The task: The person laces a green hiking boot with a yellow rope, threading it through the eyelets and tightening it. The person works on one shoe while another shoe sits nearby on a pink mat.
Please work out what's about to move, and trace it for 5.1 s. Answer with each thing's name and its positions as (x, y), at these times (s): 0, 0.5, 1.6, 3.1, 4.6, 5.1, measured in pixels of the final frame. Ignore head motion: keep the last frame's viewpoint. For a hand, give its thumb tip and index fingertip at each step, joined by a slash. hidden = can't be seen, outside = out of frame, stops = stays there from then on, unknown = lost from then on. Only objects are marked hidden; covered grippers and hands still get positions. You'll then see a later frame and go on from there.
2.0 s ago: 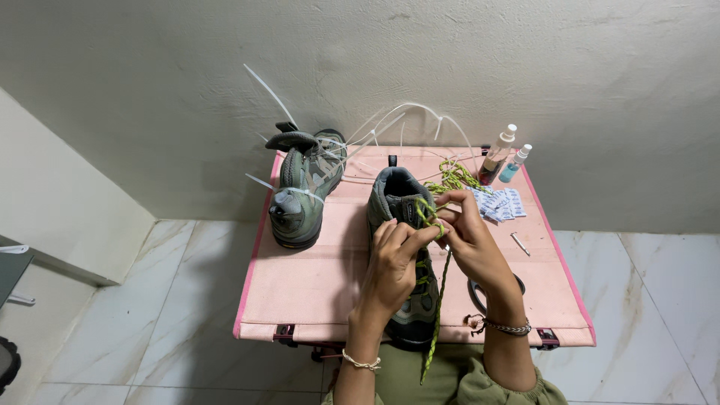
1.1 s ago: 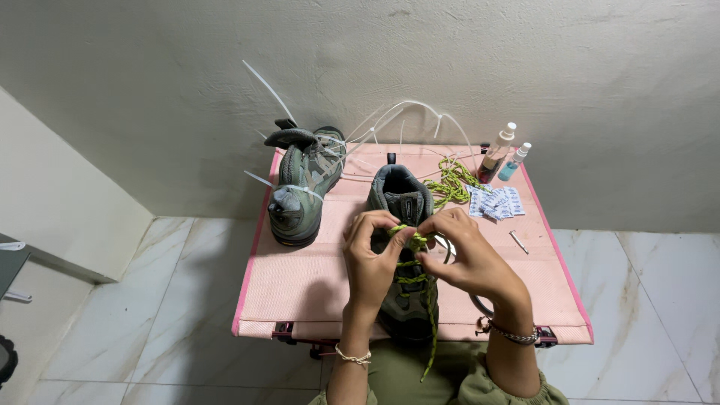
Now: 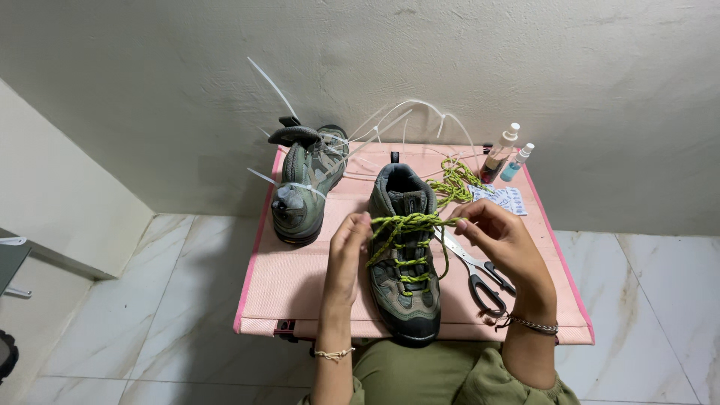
yellow-green rope shoelace: (408, 225) (405, 226) (409, 224) (407, 227) (423, 240) (429, 243)
left hand: (363, 214)/(371, 226) (348, 213)/(355, 226) (324, 216)/(335, 223) (378, 256)/(392, 268) (436, 267)/(443, 257) (453, 285)/(435, 250)
right hand: (454, 223)/(456, 225) (451, 231)/(456, 243) (501, 206)/(499, 219) (444, 228)/(442, 229) (432, 256)/(416, 238) (438, 256)/(422, 243)

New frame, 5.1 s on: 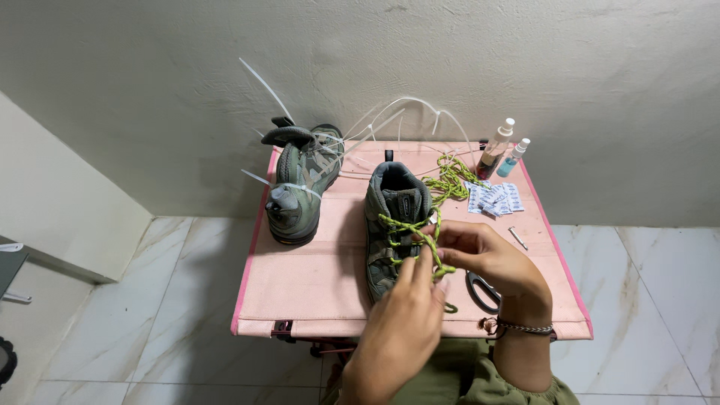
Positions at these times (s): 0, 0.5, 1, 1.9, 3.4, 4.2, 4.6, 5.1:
yellow-green rope shoelace: (423, 240) (415, 239) (415, 244) (414, 230) (404, 225) (406, 223) (406, 222) (415, 220)
left hand: (448, 281)/(430, 247) (400, 252)/(404, 254) (417, 249)/(412, 248) (408, 243)/(395, 232) (375, 220)/(362, 211) (362, 215)/(374, 223) (374, 215)/(382, 231) (393, 212)/(412, 205)
right hand: (432, 253)/(416, 240) (428, 242)/(422, 236) (427, 258)/(424, 256) (479, 211)/(474, 203) (438, 228)/(433, 221) (449, 209)/(448, 223) (461, 195)/(459, 215) (454, 201)/(437, 202)

